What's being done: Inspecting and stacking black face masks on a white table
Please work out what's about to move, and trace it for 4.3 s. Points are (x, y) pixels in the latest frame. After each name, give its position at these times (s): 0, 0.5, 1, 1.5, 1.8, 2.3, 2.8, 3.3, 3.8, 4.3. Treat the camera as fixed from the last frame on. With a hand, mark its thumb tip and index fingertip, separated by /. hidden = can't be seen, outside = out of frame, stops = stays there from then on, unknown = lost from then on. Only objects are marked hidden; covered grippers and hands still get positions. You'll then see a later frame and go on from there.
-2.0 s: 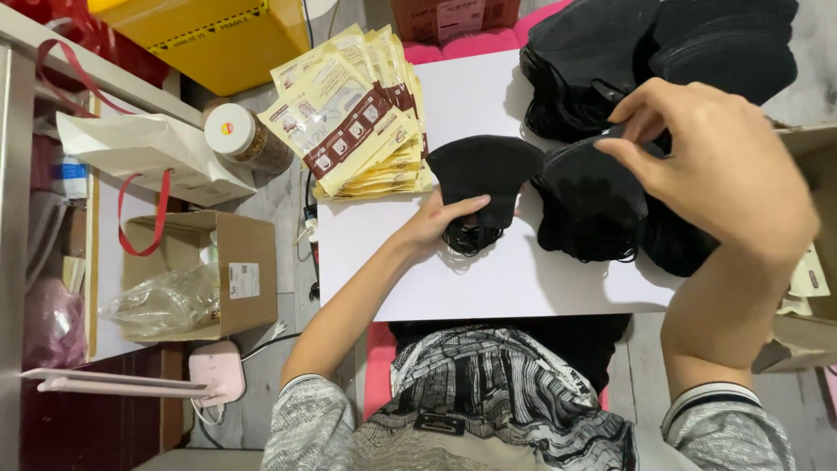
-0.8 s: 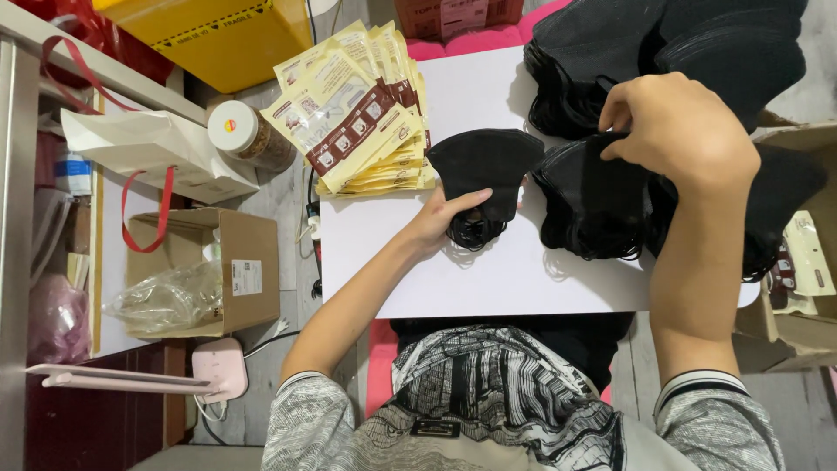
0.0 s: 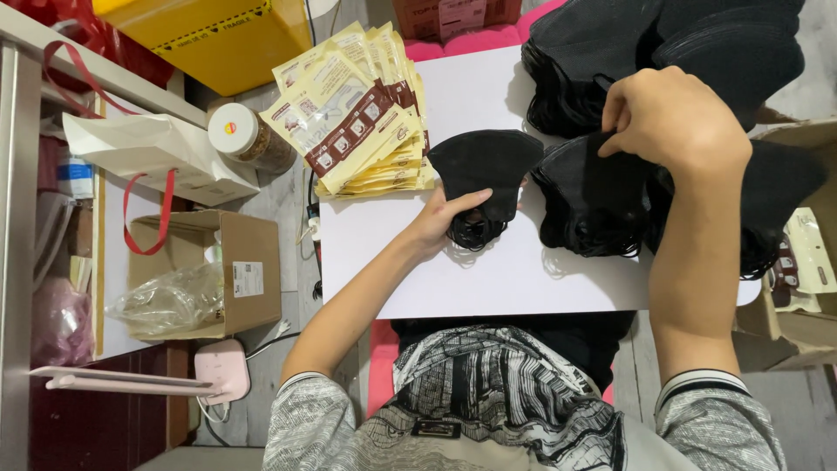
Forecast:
black face mask: (596, 183) (598, 181) (597, 180) (597, 179) (597, 176) (596, 172) (597, 170) (595, 167) (597, 160) (598, 155)
right hand: (610, 156)/(612, 138) (615, 151)/(618, 138) (614, 149)/(623, 137) (615, 144)/(627, 138) (616, 142)/(626, 138) (614, 134)/(626, 129) (610, 136)/(621, 127) (602, 126)/(611, 116) (606, 112)/(612, 103) (609, 109)/(617, 98)

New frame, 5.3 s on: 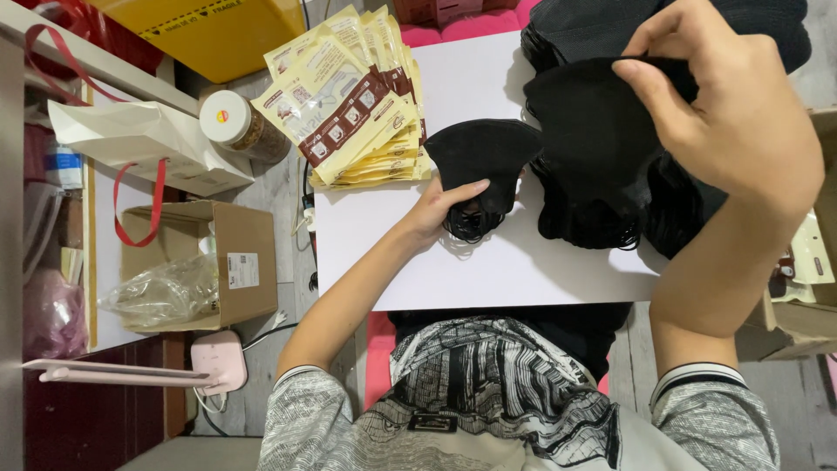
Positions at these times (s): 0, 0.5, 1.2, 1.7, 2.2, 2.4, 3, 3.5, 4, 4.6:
black face mask: (595, 131) (563, 161) (508, 214) (490, 210) (481, 193) (482, 189) (481, 179) (479, 176) (478, 175) (472, 171)
left hand: (486, 186)/(492, 163) (485, 185)/(485, 164) (484, 184)/(488, 165) (484, 188)/(486, 166) (468, 203)/(471, 179) (465, 207)/(469, 182) (473, 201)/(482, 179) (466, 203)/(467, 172) (471, 206)/(471, 176) (459, 190)/(491, 177)
right hand: (626, 62)/(641, 53) (575, 112)/(566, 103) (527, 195)/(510, 182) (505, 191)/(520, 178) (504, 176)/(525, 166) (506, 168)/(527, 159) (507, 153)/(529, 144) (503, 149)/(526, 138) (501, 146)/(530, 136) (491, 141)/(506, 127)

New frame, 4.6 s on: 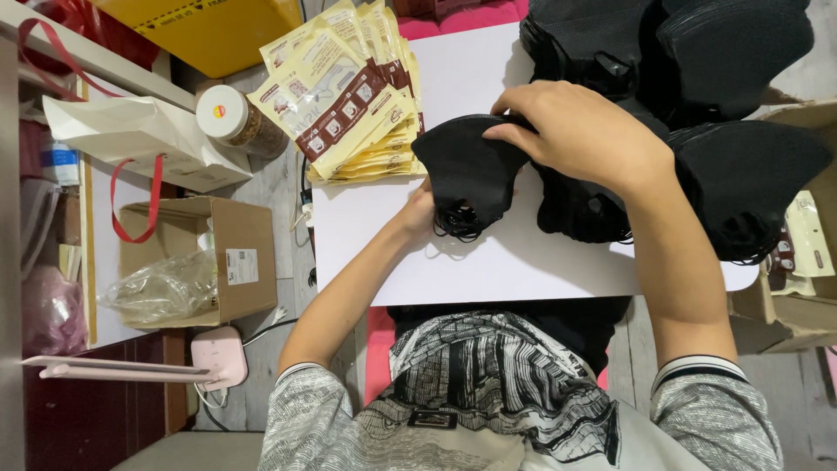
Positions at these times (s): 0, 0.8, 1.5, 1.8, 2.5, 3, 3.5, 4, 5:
stack of black face masks: (469, 162) (473, 165) (472, 167) (474, 165) (479, 159) (480, 159) (479, 152) (472, 143) (476, 144)
left hand: (457, 184)/(489, 171) (482, 185)/(488, 172) (484, 199)/(489, 166) (488, 198)/(487, 162) (485, 189)/(489, 162) (486, 192)/(488, 162) (484, 184)/(495, 165) (478, 169)/(477, 146) (482, 171)/(486, 159)
right hand: (488, 135)/(504, 120) (495, 140)/(510, 125) (500, 157)/(514, 131) (501, 153)/(515, 128) (506, 144)/(522, 125) (509, 144)/(523, 123) (543, 125)/(556, 102) (603, 123)/(613, 93) (607, 131)/(610, 98)

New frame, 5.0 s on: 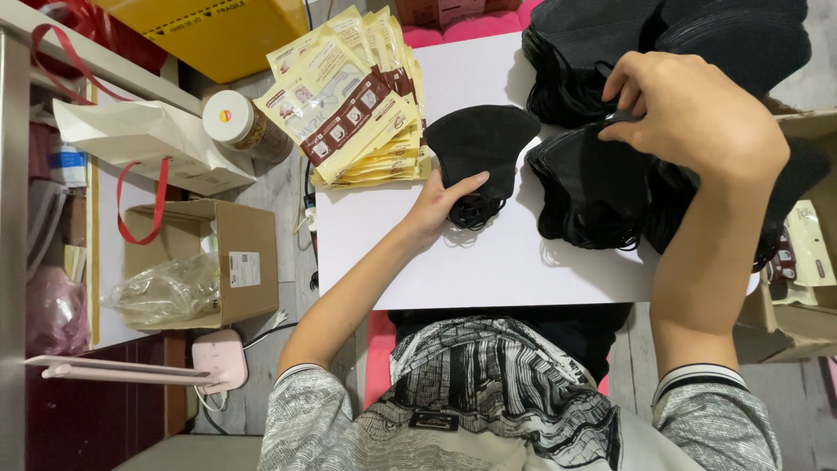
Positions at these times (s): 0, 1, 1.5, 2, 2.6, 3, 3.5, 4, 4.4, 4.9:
right hand: (608, 139)/(612, 106) (602, 137)/(604, 102) (608, 141)/(603, 110) (607, 140)/(603, 111) (608, 138)/(600, 116) (607, 138)/(596, 113) (607, 137)/(594, 110) (607, 137)/(601, 118) (610, 137)/(605, 126) (612, 135)/(607, 129)

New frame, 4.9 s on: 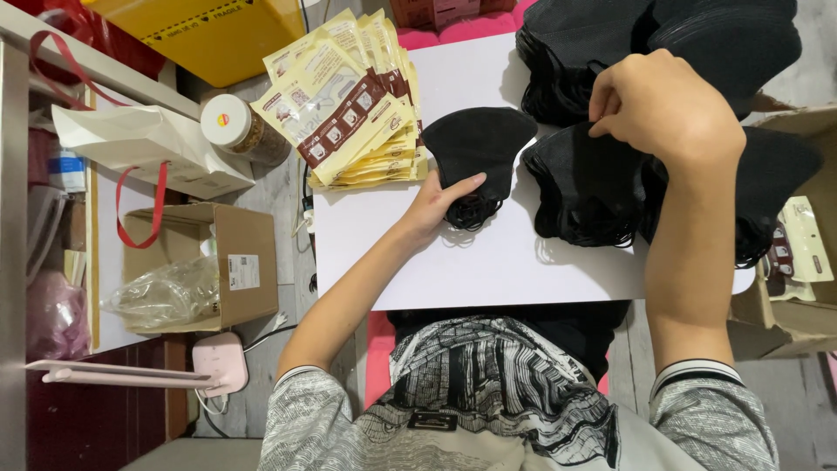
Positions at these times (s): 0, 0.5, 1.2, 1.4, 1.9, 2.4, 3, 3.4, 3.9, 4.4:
black face mask: (587, 171) (588, 169) (590, 165) (590, 165) (591, 163) (590, 164) (593, 158) (587, 146) (567, 157) (537, 203)
right hand: (605, 133)/(601, 127) (606, 129)/(603, 125) (609, 123)/(603, 121) (609, 122)/(602, 118) (613, 123)/(610, 119) (604, 131)/(602, 122) (606, 116)/(605, 105) (600, 103)/(598, 92) (571, 124)/(569, 107) (554, 179)/(541, 169)

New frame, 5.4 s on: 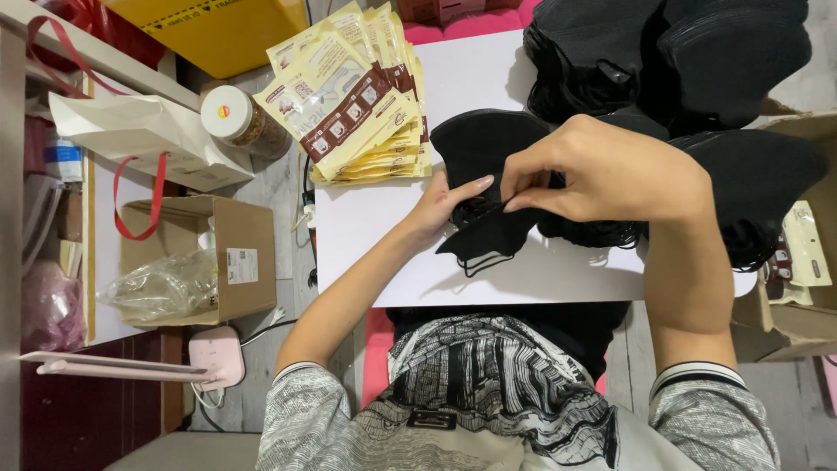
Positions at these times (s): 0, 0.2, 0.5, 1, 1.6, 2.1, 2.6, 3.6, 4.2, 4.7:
black face mask: (492, 233) (487, 216) (479, 193) (483, 168) (481, 165) (480, 167) (479, 166) hidden hidden hidden
left hand: (490, 182)/(493, 173) (492, 182)/(494, 169) (485, 193)/(482, 181) (482, 197)/(470, 198) (468, 204)/(473, 191) (464, 206)/(475, 182) (465, 205)/(464, 168) (451, 178)/(490, 173) (488, 189)/(498, 171) (489, 186)/(499, 174)
right hand: (511, 210)/(506, 205) (507, 194)/(518, 188) (501, 168)/(511, 160) (507, 141)/(521, 133) (504, 135)/(517, 122) (498, 136)/(495, 120) (499, 138)/(488, 108) (504, 137)/(499, 94) (507, 138)/(506, 105) (505, 158)/(501, 108)

